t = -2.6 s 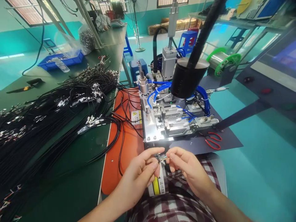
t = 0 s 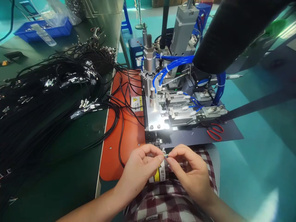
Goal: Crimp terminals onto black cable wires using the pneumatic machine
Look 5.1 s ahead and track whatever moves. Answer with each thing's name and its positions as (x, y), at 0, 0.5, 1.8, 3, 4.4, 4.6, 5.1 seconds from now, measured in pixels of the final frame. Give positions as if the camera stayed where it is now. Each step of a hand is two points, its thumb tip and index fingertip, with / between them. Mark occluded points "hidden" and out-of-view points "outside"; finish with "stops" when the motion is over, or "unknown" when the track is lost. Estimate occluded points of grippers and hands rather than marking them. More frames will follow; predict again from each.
black cable with stripped wires: (120, 147) (119, 148) (126, 142) (121, 147) stops
left hand: (164, 155)/(163, 160) (167, 160)/(167, 162) (169, 160)/(164, 158) (167, 156)/(163, 163) (164, 155)/(161, 162) (163, 153)/(160, 159) (163, 156)/(160, 162)
right hand: (170, 159)/(170, 161) (172, 155)/(173, 163) (170, 156)/(172, 163) (166, 156)/(168, 159) (166, 155)/(169, 162) (168, 152)/(167, 156) (169, 157)/(168, 164)

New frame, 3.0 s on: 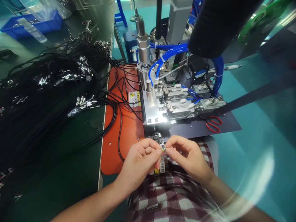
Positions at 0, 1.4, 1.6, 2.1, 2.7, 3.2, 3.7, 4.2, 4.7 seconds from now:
black cable with stripped wires: (119, 142) (118, 139) (118, 139) (118, 141) (111, 144) (109, 141) stops
left hand: (165, 148)/(162, 155) (162, 147)/(159, 154) (161, 145)/(158, 152) (161, 149)/(159, 155) (153, 141)/(159, 142) (152, 140)/(155, 135) stops
right hand: (165, 148)/(167, 151) (165, 147)/(167, 154) (166, 145)/(166, 149) (167, 149)/(166, 156) (164, 135)/(167, 142) (161, 131)/(164, 138) stops

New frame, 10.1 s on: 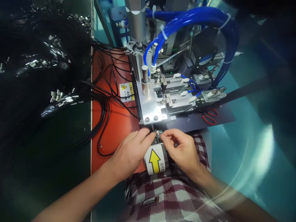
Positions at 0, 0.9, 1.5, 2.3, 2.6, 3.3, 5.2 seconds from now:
black cable with stripped wires: (98, 147) (99, 147) (100, 146) (100, 145) (99, 145) (98, 156) (104, 129)
left hand: (149, 142)/(156, 136) (146, 140)/(154, 135) (149, 142)/(153, 135) (148, 146)/(156, 135) (148, 143)/(156, 134) (131, 159)/(133, 140) (74, 157)/(86, 140)
right hand: (163, 136)/(162, 138) (162, 132)/(163, 136) (160, 128)/(162, 135) (161, 128)/(162, 136) (159, 127)/(161, 135) (159, 128)/(162, 137) (133, 194)/(119, 188)

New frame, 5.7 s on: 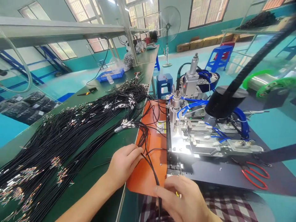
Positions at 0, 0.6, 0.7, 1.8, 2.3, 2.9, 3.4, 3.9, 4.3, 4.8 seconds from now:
black cable with stripped wires: (151, 165) (149, 171) (143, 175) (160, 168) (158, 175) (164, 174) (139, 167) (141, 166) (141, 165) (140, 168)
left hand: (141, 153)/(144, 154) (131, 156)/(132, 159) (128, 152)/(131, 153) (145, 150)/(148, 152) (145, 156)/(153, 160) (141, 163)/(145, 166) (167, 189)/(175, 178) (188, 183)/(190, 174) (189, 180)/(188, 182) (191, 184)/(184, 183)
right hand: (164, 190)/(154, 190) (164, 200)/(152, 201) (161, 201)/(151, 202) (153, 186)/(152, 188) (140, 207)/(142, 201) (171, 191)/(173, 176) (177, 182)/(179, 184) (195, 177)/(189, 179) (192, 177)/(191, 180) (189, 182)/(192, 187)

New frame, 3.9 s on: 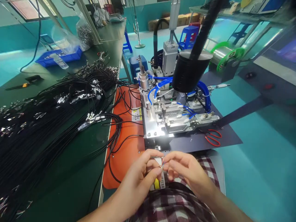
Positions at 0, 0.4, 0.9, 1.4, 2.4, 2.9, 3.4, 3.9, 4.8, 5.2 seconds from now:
left hand: (162, 167)/(164, 158) (163, 164)/(164, 165) (166, 166)/(160, 167) (165, 165)/(159, 166) (165, 164)/(161, 165) (164, 163)/(161, 163) (166, 165)/(163, 165) (166, 165)/(163, 165) (161, 160)/(163, 160) (160, 158)/(158, 161)
right hand: (168, 159)/(164, 162) (166, 160)/(167, 162) (164, 166)/(167, 169) (165, 165)/(166, 171) (165, 165)/(164, 168) (163, 165)/(165, 170) (170, 167)/(165, 164) (170, 169)/(162, 163) (164, 163)/(166, 169) (164, 164)/(167, 172)

